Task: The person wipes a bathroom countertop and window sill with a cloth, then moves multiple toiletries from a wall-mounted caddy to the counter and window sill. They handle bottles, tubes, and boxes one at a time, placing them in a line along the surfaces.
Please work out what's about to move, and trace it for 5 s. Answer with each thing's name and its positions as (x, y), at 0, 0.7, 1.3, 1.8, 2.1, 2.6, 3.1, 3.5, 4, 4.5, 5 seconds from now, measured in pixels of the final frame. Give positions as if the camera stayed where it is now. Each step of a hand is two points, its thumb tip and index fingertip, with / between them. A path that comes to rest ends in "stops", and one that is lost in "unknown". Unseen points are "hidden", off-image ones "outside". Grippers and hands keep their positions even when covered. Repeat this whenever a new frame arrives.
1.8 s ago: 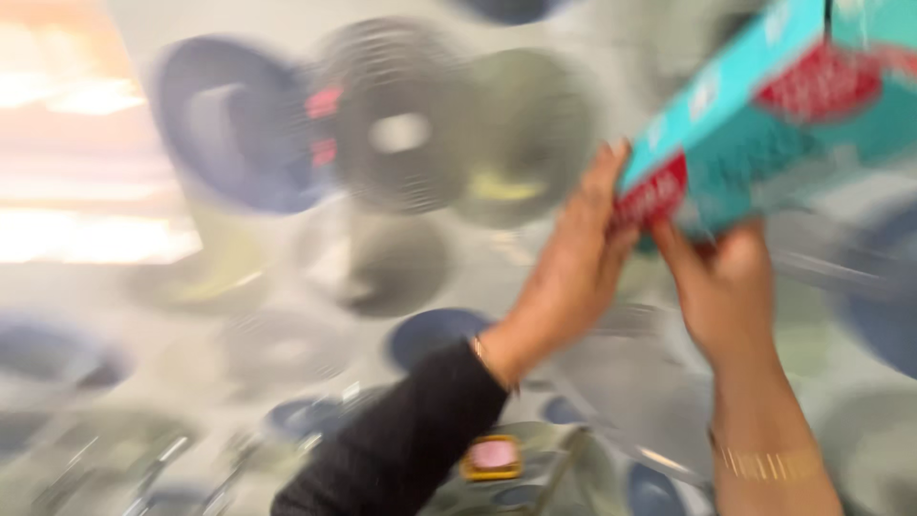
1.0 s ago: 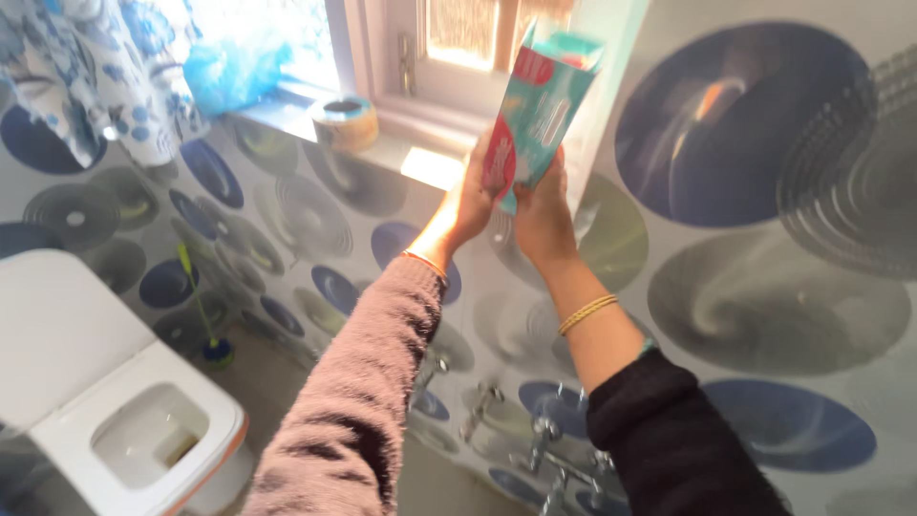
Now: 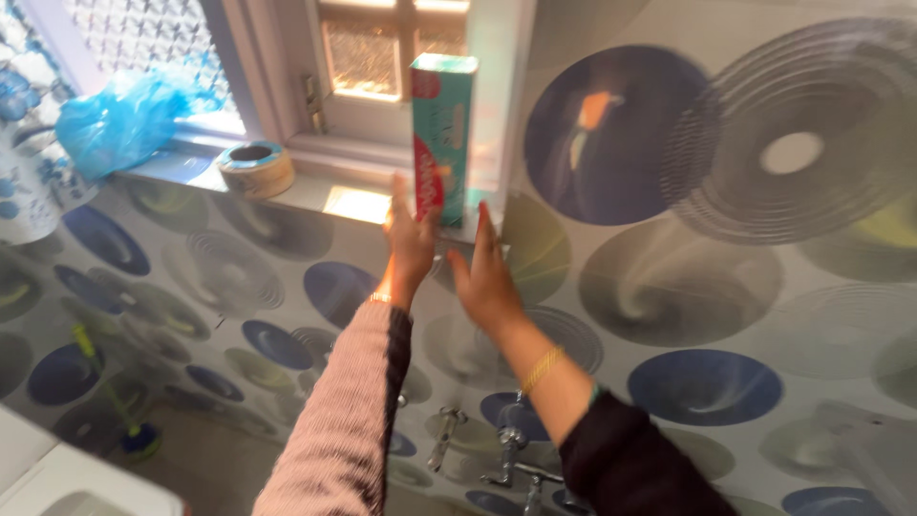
clear sanitizer spray bottle: hidden hidden outside outside outside outside outside outside (595, 383) (360, 270) (403, 237)
small red bottle: hidden hidden outside outside outside outside outside outside (507, 405) (308, 325) (344, 270)
left hand: (437, 204)/(397, 172) outside outside outside outside outside outside outside (524, 415)/(504, 372) (327, 331)/(310, 305) (362, 273)/(346, 251)
right hand: (452, 251)/(486, 201) outside outside outside outside outside outside outside (571, 389)/(619, 315) (337, 321)/(370, 268) (393, 279)/(434, 227)

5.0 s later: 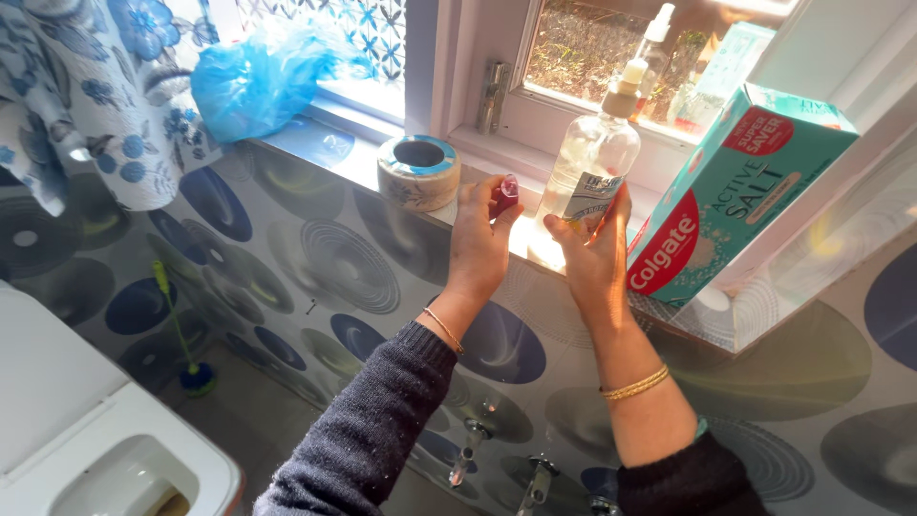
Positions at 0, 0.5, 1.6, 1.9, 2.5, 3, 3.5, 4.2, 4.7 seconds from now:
clear sanitizer spray bottle: (587, 175) (578, 132) (418, 208) stops
small red bottle: (503, 198) (502, 159) (331, 237) stops
yellow Vaseline lotion pump bottle: hidden hidden hidden hidden hidden hidden hidden outside (547, 350)
left hand: (521, 206)/(507, 178) (516, 181)/(499, 147) (721, 325)/(725, 296) outside outside unknown
right hand: (552, 219)/(611, 170) (535, 197)/(610, 144) (728, 331)/(754, 292) outside unknown

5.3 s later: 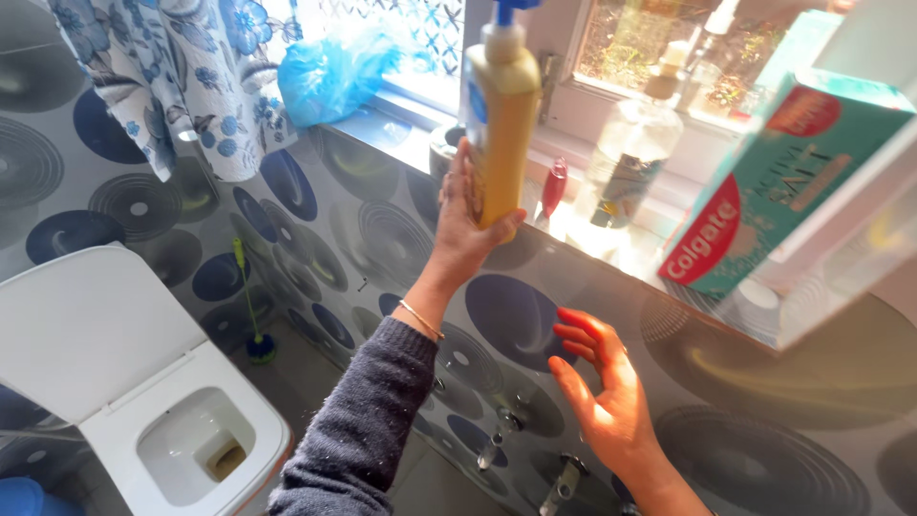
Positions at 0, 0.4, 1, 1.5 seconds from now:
yellow Vaseline lotion pump bottle: (500, 132) (526, 120) (450, 99) (453, 106)
roll of tape: (453, 149) (465, 140) (438, 134) (425, 131)
left hand: (524, 217)/(463, 140) (548, 206)/(485, 133) (478, 169)/(408, 115) (494, 179)/(423, 129)
right hand: (552, 364)/(566, 313) (581, 374)/(592, 328) (586, 386)/(594, 343) (596, 393)/(604, 349)

